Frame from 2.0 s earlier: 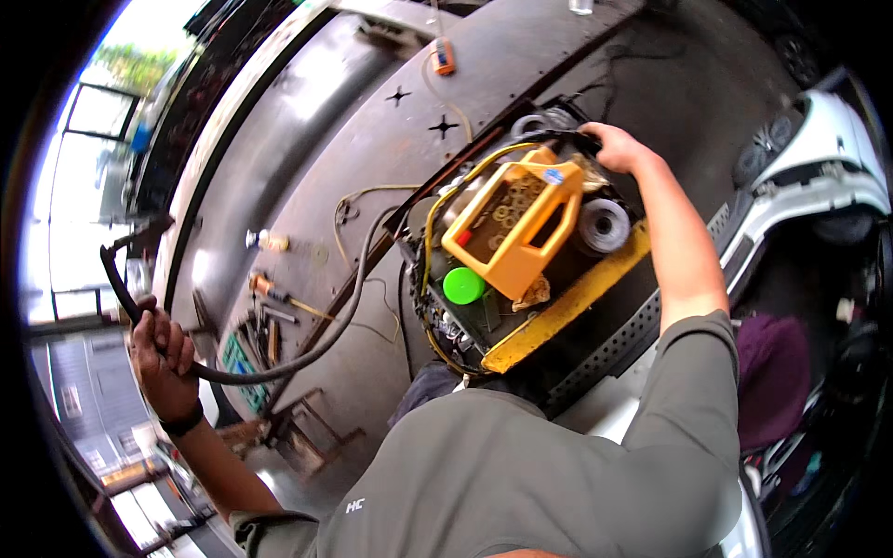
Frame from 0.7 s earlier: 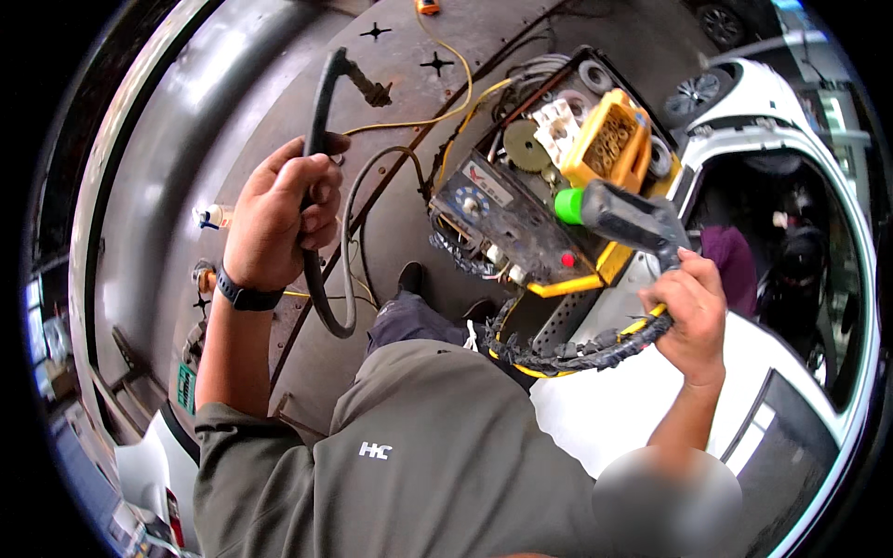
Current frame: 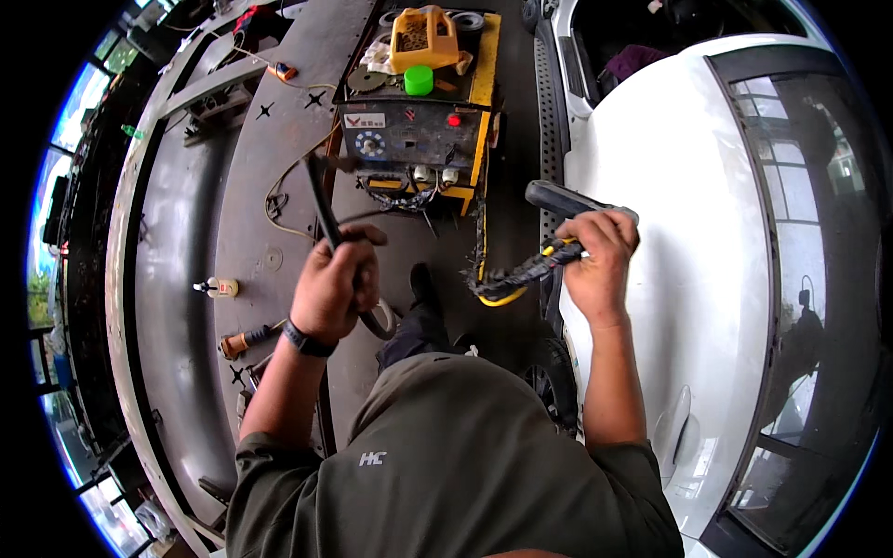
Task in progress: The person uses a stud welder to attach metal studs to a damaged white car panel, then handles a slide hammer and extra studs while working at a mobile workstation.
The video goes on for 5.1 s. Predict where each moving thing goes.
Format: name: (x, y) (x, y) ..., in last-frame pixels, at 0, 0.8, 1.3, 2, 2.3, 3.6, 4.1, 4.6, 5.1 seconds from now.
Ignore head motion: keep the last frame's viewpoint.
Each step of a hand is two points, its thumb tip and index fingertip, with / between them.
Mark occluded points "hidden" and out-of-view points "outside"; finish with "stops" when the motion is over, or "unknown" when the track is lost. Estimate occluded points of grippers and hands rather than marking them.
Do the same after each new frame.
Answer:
grey stud welder gun: (572, 204) (389, 142) (300, 219) (310, 212) (319, 219) (286, 249) (304, 306) (319, 316) (379, 385)
ground clamp with black cable: (329, 163) (347, 160) (266, 211) (269, 225) (286, 237) (268, 242) (275, 295) (295, 299) (382, 384)
wrapped black and yellow welder cable: (509, 283) (389, 332) (467, 275) (527, 137) (507, 44) (538, 178) (750, 290) (656, 483) (490, 367)
left hand: (364, 244)/(378, 240) (362, 210)/(367, 209) (294, 246)/(303, 243) (316, 241)/(325, 242) (325, 250)/(331, 252) (297, 266)/(301, 269) (303, 322)/(311, 326) (311, 329)/(320, 335) (374, 423)/(379, 427)
right hand: (582, 247)/(568, 235) (387, 166)/(379, 160) (497, 118)/(499, 123) (512, 38)/(514, 44) outside (471, 198)/(470, 180) (663, 532)/(660, 509) outside (440, 480)/(455, 465)

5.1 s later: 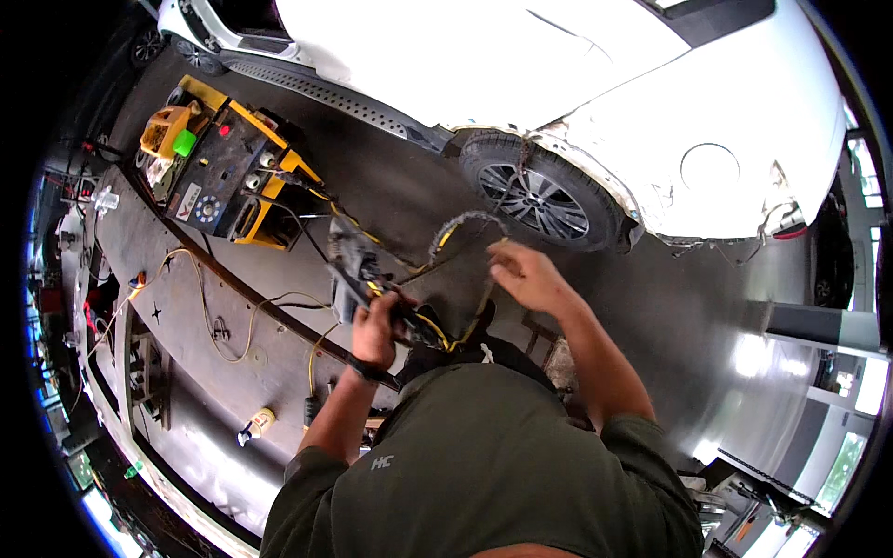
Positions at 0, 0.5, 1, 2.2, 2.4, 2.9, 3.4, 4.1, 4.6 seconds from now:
grey stud welder gun: (352, 262) (502, 231) (612, 273) (622, 267) (615, 268) (598, 268) (602, 258) (602, 215) (593, 204)
ground clamp with black cable: (352, 258) (523, 229) (571, 273) (538, 173) (540, 173) (543, 165) stops
wrapped black and yellow welder cable: (467, 220) (416, 267) (382, 262) stops
left hand: (388, 295)/(398, 295) (515, 317)/(524, 312) (554, 315)/(562, 309) (538, 190)/(533, 193) (545, 189)/(535, 190) (551, 175)/(543, 173) stops
right hand: (497, 274)/(492, 253) (498, 282)/(494, 253) (591, 289)/(580, 270) (593, 290)/(605, 267) (587, 289)/(595, 266) (582, 296)/(585, 269) (590, 284)/(588, 262) (585, 238)/(585, 217) (578, 228)/(579, 209)

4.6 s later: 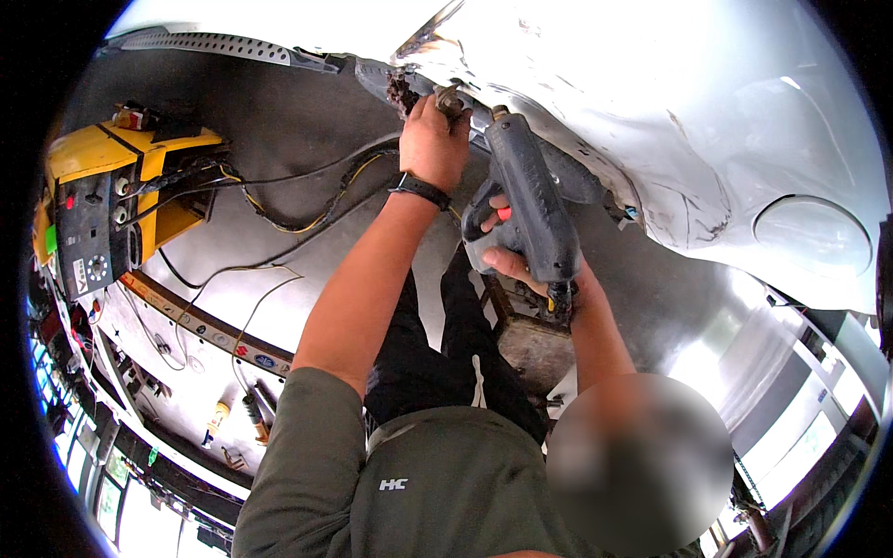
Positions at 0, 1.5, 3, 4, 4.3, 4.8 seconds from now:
grey stud welder gun: (530, 202) (535, 186) (533, 184) (529, 184) (517, 192) (529, 186)
right hand: (488, 259)/(498, 212) (493, 250)/(496, 198) (494, 246)/(496, 192) (491, 248)/(494, 189) (482, 255)/(484, 201) (492, 252)/(495, 197)

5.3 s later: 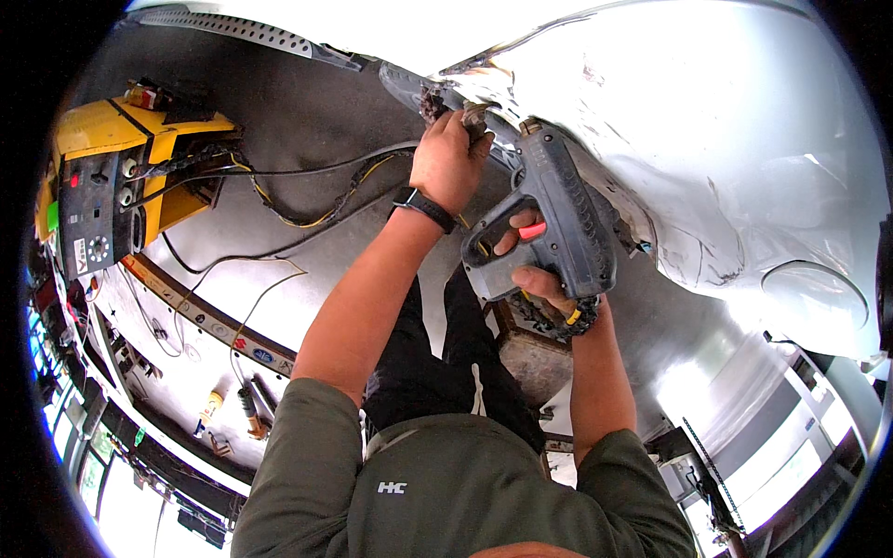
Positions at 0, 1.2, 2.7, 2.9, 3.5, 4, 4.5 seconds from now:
grey stud welder gun: (561, 216) (557, 214) (526, 287) (512, 313) (261, 414) (168, 442) (142, 383)
left hand: (485, 136)/(475, 117) (487, 138)/(476, 116) (492, 146)/(469, 133) (490, 147)/(472, 126) (263, 404)/(286, 387) (187, 472)/(189, 430) (161, 405)/(157, 385)
right hand: (518, 277)/(522, 219) (517, 277)/(520, 220) (495, 353)/(488, 298) (477, 383)/(478, 321) (284, 446)/(243, 425) (183, 434)/(163, 418) (206, 274)/(198, 240)

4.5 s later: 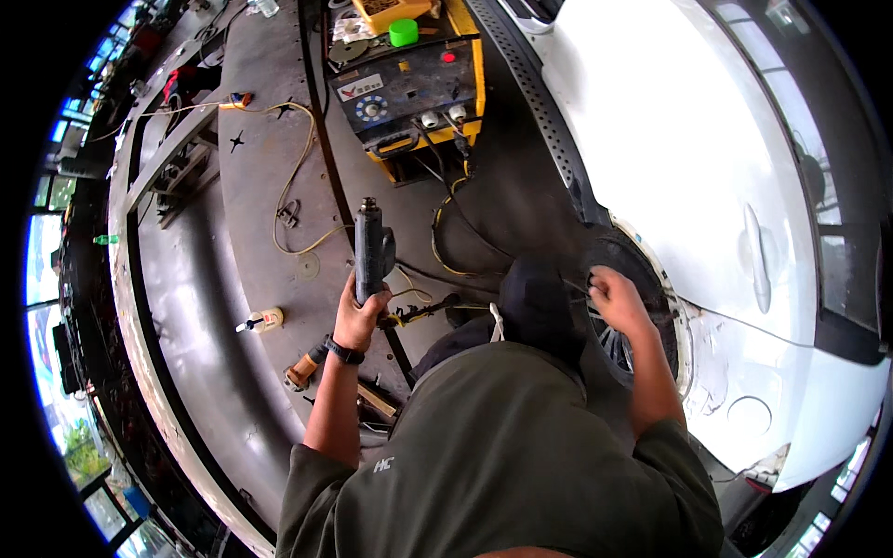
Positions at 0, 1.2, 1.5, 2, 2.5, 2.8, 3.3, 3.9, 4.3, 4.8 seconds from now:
grey stud welder gun: (371, 254) (469, 52) (446, 43) (373, 73) (345, 87) (360, 73) (344, 112) (326, 143) (332, 166) (327, 245)
yellow cut-open jug of washers: (388, 10) (388, 10) (388, 10) (388, 10) (388, 10) (388, 10) (385, 2) outside (313, 24) (285, 169)
left hand: (388, 292)/(381, 272) (466, 106)/(417, 54) (433, 96)/(393, 49) (376, 122)/(347, 73) (352, 133)/(326, 86) (363, 119)/(337, 74) (363, 124)/(320, 112) (342, 154)/(303, 149) (348, 179)/(311, 173) (349, 245)/(313, 263)
right hand: (593, 289)/(592, 269) (516, 26)/(502, 23) (499, 18)/(484, 11) (411, 47)/(404, 38) (369, 57)/(373, 54) (389, 44)/(394, 44) outside outside (345, 18)/outside (309, 165)/(292, 144)

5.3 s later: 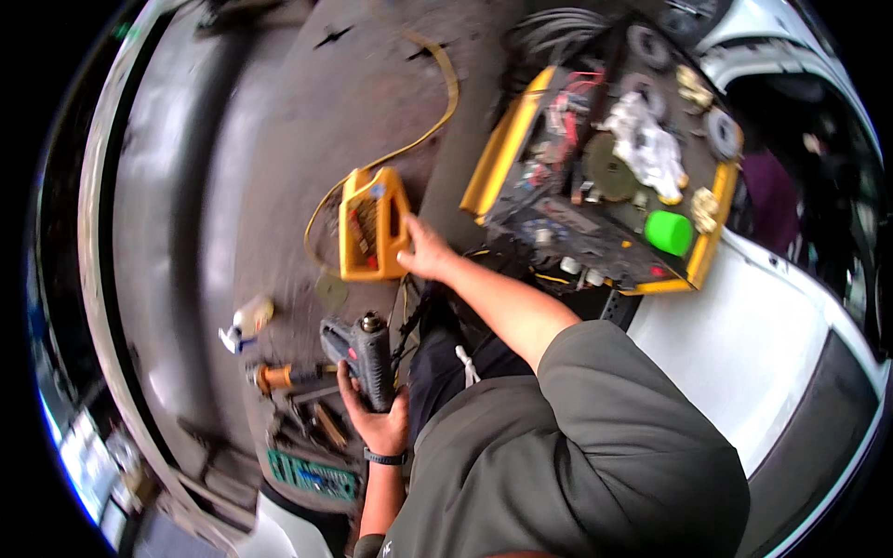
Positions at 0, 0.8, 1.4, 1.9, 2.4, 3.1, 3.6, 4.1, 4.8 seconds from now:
grey stud welder gun: (367, 359) (555, 53) (495, 38) (484, 79) (478, 63) (506, 67) (505, 68) (391, 51) hidden
yellow cut-open jug of washers: (374, 225) (418, 246) (418, 246) (418, 246) (418, 246) (418, 246) (418, 246) hidden hidden
plastic bottle with red and yellow label: hidden hidden (609, 181) (608, 185) (614, 189) (721, 180) (669, 130) stops
brass-tipped slide hammer: hidden hidden hidden hidden hidden hidden hidden (619, 182) (612, 198)
left hand: (397, 394)/(338, 366) (554, 99)/(519, 55) (503, 86)/(467, 78) (496, 90)/(469, 88) (485, 89)/(460, 83) (522, 111)/(473, 83) (509, 110)/(482, 97) (404, 68)/(382, 77) (390, 76)/(367, 77)
right hand: (394, 260)/(404, 222) (572, 331)/(571, 327) (588, 285)/(582, 285) (606, 188)/(619, 180) (616, 191)/(627, 188) (744, 183)/(735, 161) (715, 225)/(708, 215) (598, 230)/(595, 225) (603, 193)/(597, 195)

